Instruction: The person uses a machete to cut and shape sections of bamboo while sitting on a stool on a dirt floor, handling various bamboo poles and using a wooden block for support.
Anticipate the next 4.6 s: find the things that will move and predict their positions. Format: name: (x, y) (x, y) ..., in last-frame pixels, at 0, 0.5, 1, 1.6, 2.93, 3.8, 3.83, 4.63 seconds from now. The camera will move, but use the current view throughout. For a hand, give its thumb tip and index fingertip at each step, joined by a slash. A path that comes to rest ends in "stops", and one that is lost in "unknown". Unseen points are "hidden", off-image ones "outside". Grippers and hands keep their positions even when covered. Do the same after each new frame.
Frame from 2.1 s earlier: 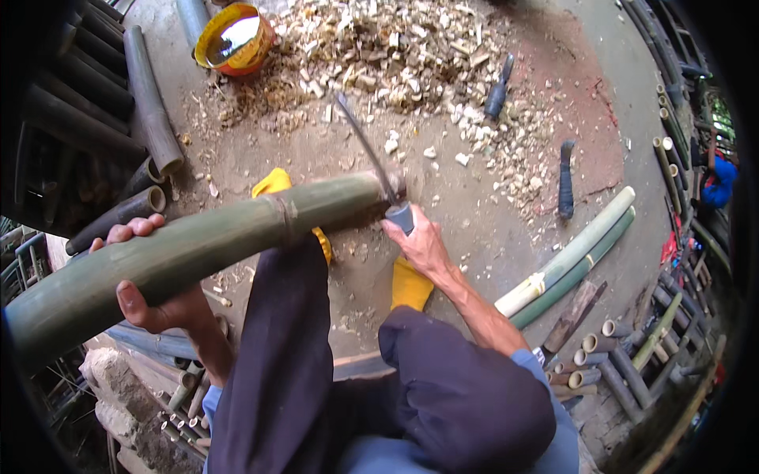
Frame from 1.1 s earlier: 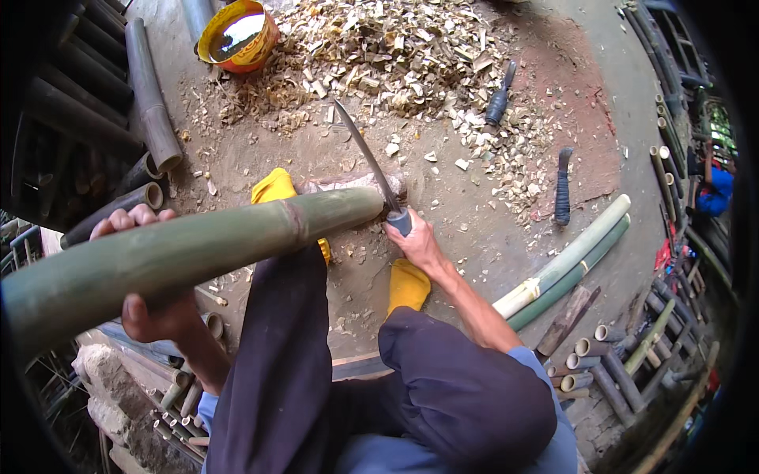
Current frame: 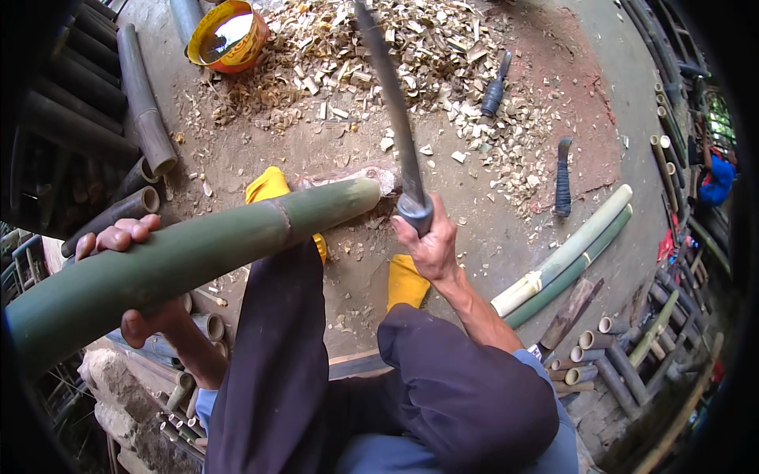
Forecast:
green bamboo pole: (219, 242) (247, 231) (236, 191) (156, 200) (181, 229) (181, 223) (181, 222) (187, 227)
machete: (398, 124) (366, 160) (381, 168) (391, 156) (382, 130) (382, 127) (395, 115) (394, 158)
left hand: (134, 330)/(91, 238) (168, 273)/(186, 262) (218, 231)/(207, 202) (87, 198)/(96, 160) (97, 288)/(83, 201) (88, 259)/(85, 210) (89, 257)/(86, 207) (104, 284)/(86, 209)

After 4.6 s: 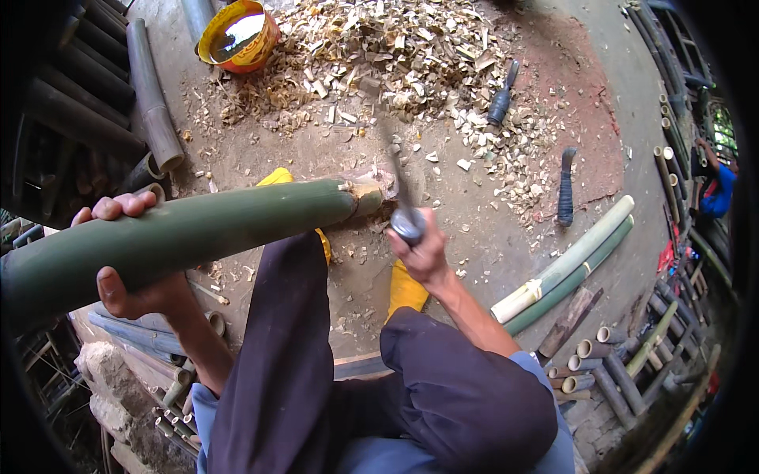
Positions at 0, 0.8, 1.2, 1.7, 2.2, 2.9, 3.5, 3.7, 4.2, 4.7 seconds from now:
green bamboo pole: (190, 230) (192, 226) (190, 228) (193, 226) (187, 213) (189, 228) (191, 213) (185, 228) (191, 231) (192, 223)
machete: (394, 164) (416, 120) (413, 128) (379, 176) (374, 157) (390, 185) (372, 163) (407, 124) (392, 192) (376, 163)
left hand: (108, 285)/(90, 211) (94, 257)/(91, 210) (94, 261)/(91, 218) (103, 290)/(85, 214) (86, 264)/(83, 193) (92, 270)/(85, 215) (92, 235)/(95, 201) (89, 252)/(90, 218) (99, 279)/(90, 220) (90, 256)/(93, 211)
right hand: (389, 232)/(405, 217) (389, 227)/(405, 213) (391, 231)/(404, 219) (385, 225)/(400, 210) (389, 214)/(397, 206) (388, 229)/(397, 218) (391, 223)/(402, 214) (389, 228)/(409, 208) (387, 219)/(406, 206) (390, 217)/(403, 210)

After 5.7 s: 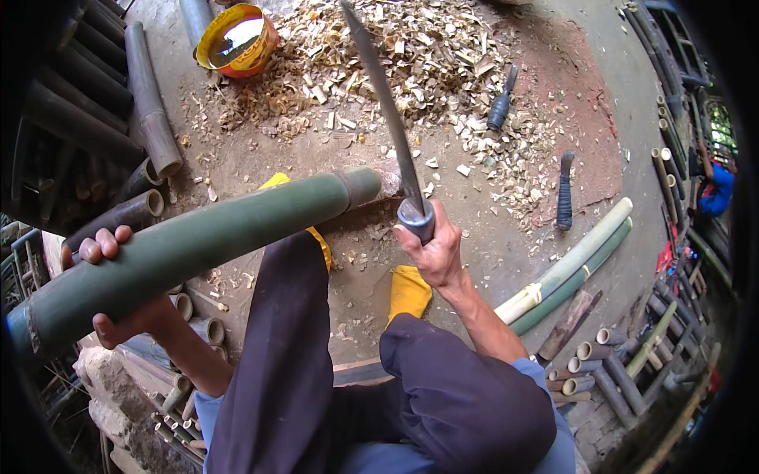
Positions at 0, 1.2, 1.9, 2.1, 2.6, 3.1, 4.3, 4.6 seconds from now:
green bamboo pole: (196, 241) (123, 315) (238, 316) (268, 285) (269, 272) (271, 272) (276, 252) (274, 261)
machete: (393, 121) (602, 105) (246, 283) (252, 328) (249, 344) (276, 286) (286, 287) (263, 269)
left hand: (102, 331)/(73, 251) (126, 389)/(84, 340) (232, 402)/(246, 360) (255, 368)/(285, 359) (258, 358)/(285, 351) (265, 358)/(296, 353) (272, 346)/(304, 341) (266, 350)/(302, 342)
right hand: (394, 225)/(410, 211) (569, 213)/(563, 201) (329, 333)/(329, 310) (325, 336)/(324, 323) (321, 331)/(318, 318) (332, 299)/(335, 284) (335, 303)/(327, 285) (324, 308)/(329, 292)

